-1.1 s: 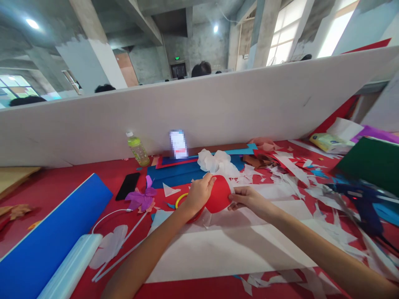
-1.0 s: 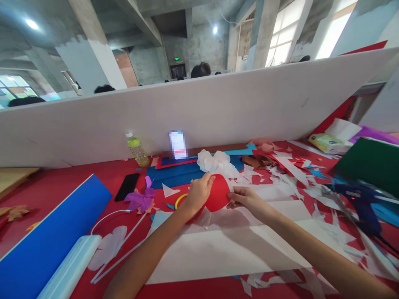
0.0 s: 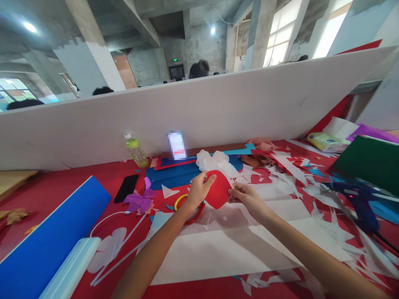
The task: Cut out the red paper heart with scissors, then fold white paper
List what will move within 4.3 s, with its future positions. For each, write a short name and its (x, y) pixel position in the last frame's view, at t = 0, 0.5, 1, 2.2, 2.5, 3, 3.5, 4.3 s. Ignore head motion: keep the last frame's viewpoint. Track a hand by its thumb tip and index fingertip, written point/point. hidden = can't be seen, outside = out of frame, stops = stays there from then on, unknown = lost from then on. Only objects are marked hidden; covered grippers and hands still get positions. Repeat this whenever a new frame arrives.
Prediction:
red paper heart: (218, 189) (219, 192) (221, 192) (220, 189) (221, 190) (228, 190) (234, 188) (238, 182)
scissors with red and yellow handles: (190, 206) (190, 206) (190, 206) (190, 206) (190, 206) (190, 206) (196, 202) (205, 191)
left hand: (216, 175)/(214, 180) (221, 185)/(216, 193) (223, 185)/(213, 193) (220, 181)/(213, 194) (221, 184)/(211, 194) (199, 178)/(201, 182) (193, 211)/(191, 205) (201, 201)/(203, 198)
right hand: (226, 189)/(229, 194) (227, 190)/(230, 194) (228, 191)/(226, 195) (228, 194)/(228, 196) (229, 193)/(231, 197) (236, 192)/(240, 198) (243, 190)/(248, 197) (247, 186)/(253, 195)

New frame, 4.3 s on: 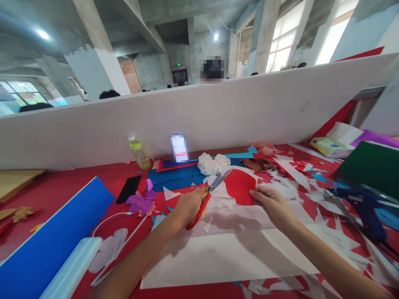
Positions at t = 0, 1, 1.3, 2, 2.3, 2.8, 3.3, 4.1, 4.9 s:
red paper heart: (240, 186) (240, 188) (240, 189) (239, 190) (238, 192) (236, 197) (237, 197) (235, 201) (235, 205)
scissors with red and yellow handles: (206, 194) (205, 194) (205, 194) (204, 195) (201, 197) (201, 200) (201, 202) (200, 207) (201, 208)
left hand: (203, 204)/(204, 201) (199, 198)/(203, 194) (199, 200)/(202, 199) (200, 201)/(202, 202) (197, 201)/(198, 203) (197, 206)/(199, 202) (195, 204)/(196, 206) (195, 216)/(199, 211) (196, 207)/(195, 212)
right hand: (248, 190)/(255, 199) (249, 190)/(255, 198) (249, 191)/(254, 199) (249, 191)/(253, 200) (248, 192)/(254, 201) (247, 196)/(258, 205) (247, 195)/(257, 203) (244, 200)/(253, 208) (245, 202)/(255, 209)

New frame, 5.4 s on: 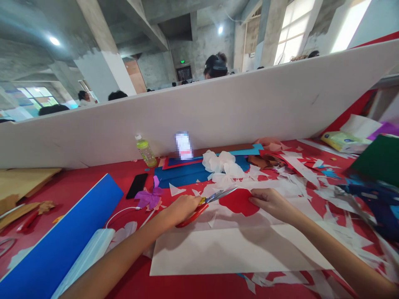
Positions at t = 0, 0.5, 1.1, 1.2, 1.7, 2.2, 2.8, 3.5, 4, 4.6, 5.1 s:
red paper heart: (240, 202) (241, 203) (240, 205) (240, 206) (241, 208) (241, 209) (241, 210) (239, 214) (237, 221) (230, 208) (229, 205)
scissors with red and yellow handles: (204, 203) (204, 205) (205, 203) (205, 204) (206, 203) (207, 204) (208, 206) (198, 204) (194, 204) stops
left hand: (198, 203)/(200, 208) (197, 206)/(196, 213) (202, 203)/(201, 208) (201, 204)/(200, 210) (203, 204)/(201, 208) (202, 203)/(202, 209) (201, 205)/(200, 212) (201, 205)/(193, 206) (238, 208)/(240, 211) (229, 194)/(230, 195) (227, 191)/(228, 192)
right hand: (250, 198)/(260, 205) (251, 200)/(261, 205) (249, 202)/(260, 207) (250, 203)/(260, 207) (251, 205)/(259, 209) (250, 206)/(256, 212) (250, 207)/(256, 212) (249, 210)/(253, 217) (248, 217)/(250, 222) (238, 207)/(238, 213) (240, 202)/(237, 206)

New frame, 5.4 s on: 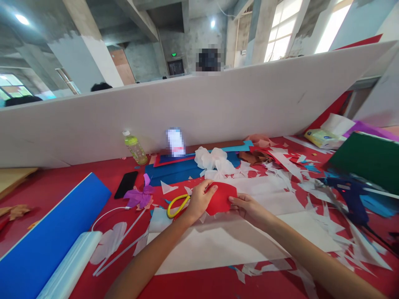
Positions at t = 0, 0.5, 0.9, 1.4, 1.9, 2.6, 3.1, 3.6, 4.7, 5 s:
red paper heart: (221, 199) (221, 199) (221, 198) (225, 198) (231, 190) (235, 173) (228, 170) (227, 172) (226, 172) (222, 178)
scissors with red and yellow handles: (186, 201) (186, 201) (186, 201) (186, 201) (191, 201) (196, 184) stops
left hand: (216, 185)/(217, 188) (216, 185)/(217, 187) (216, 184)/(216, 188) (205, 178)/(206, 186) (189, 207)/(186, 200) (193, 195)/(194, 193) (196, 195)/(198, 190) (197, 193)/(199, 191) (195, 190)/(196, 186) (192, 190)/(196, 186)
right hand: (228, 198)/(226, 202) (229, 198)/(224, 202) (228, 198)/(222, 200) (229, 196)/(227, 201) (234, 189)/(232, 192) (240, 175)/(238, 180) (233, 173)/(230, 175) (231, 174)/(228, 173) (231, 174)/(228, 175) (227, 177)/(228, 183)

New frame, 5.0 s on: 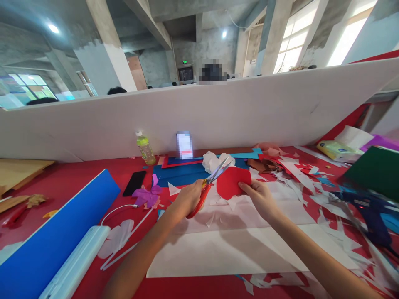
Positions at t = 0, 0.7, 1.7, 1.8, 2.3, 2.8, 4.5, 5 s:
red paper heart: (233, 183) (232, 184) (230, 193) (231, 193) (231, 195) (231, 195) (231, 194) (233, 191)
scissors with red and yellow handles: (207, 184) (207, 186) (200, 189) (200, 189) (201, 191) hidden (198, 182) (200, 186)
left hand: (201, 193)/(204, 189) (203, 193)/(205, 192) (193, 199)/(203, 190) stops
right hand: (238, 182)/(238, 188) (237, 183)/(237, 190) (236, 190)/(236, 198) (236, 190)/(237, 198) (236, 191)/(238, 198) (237, 192)/(239, 199) (236, 191)/(238, 198) (238, 187)/(238, 194)

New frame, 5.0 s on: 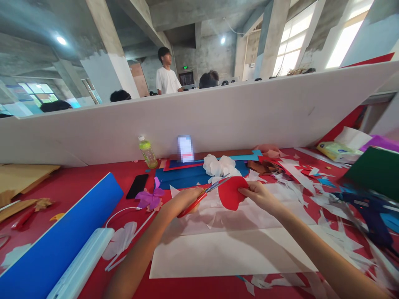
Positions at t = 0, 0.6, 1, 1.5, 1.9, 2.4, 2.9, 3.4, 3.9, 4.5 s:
red paper heart: (233, 193) (233, 193) (232, 193) (232, 193) (232, 194) (232, 192) (224, 196) (226, 203) (225, 196) (229, 211)
scissors with red and yellow handles: (201, 188) (203, 193) (203, 193) (204, 193) (198, 190) (196, 199) (187, 203) stops
right hand: (237, 189)/(237, 195) (238, 190)/(240, 198) (237, 190)/(237, 197) (237, 189)/(236, 196) (237, 191)/(238, 198) (236, 189)/(238, 197) (228, 193)/(228, 199) (234, 192)/(229, 192) (234, 187)/(234, 195) (231, 199)/(228, 203)

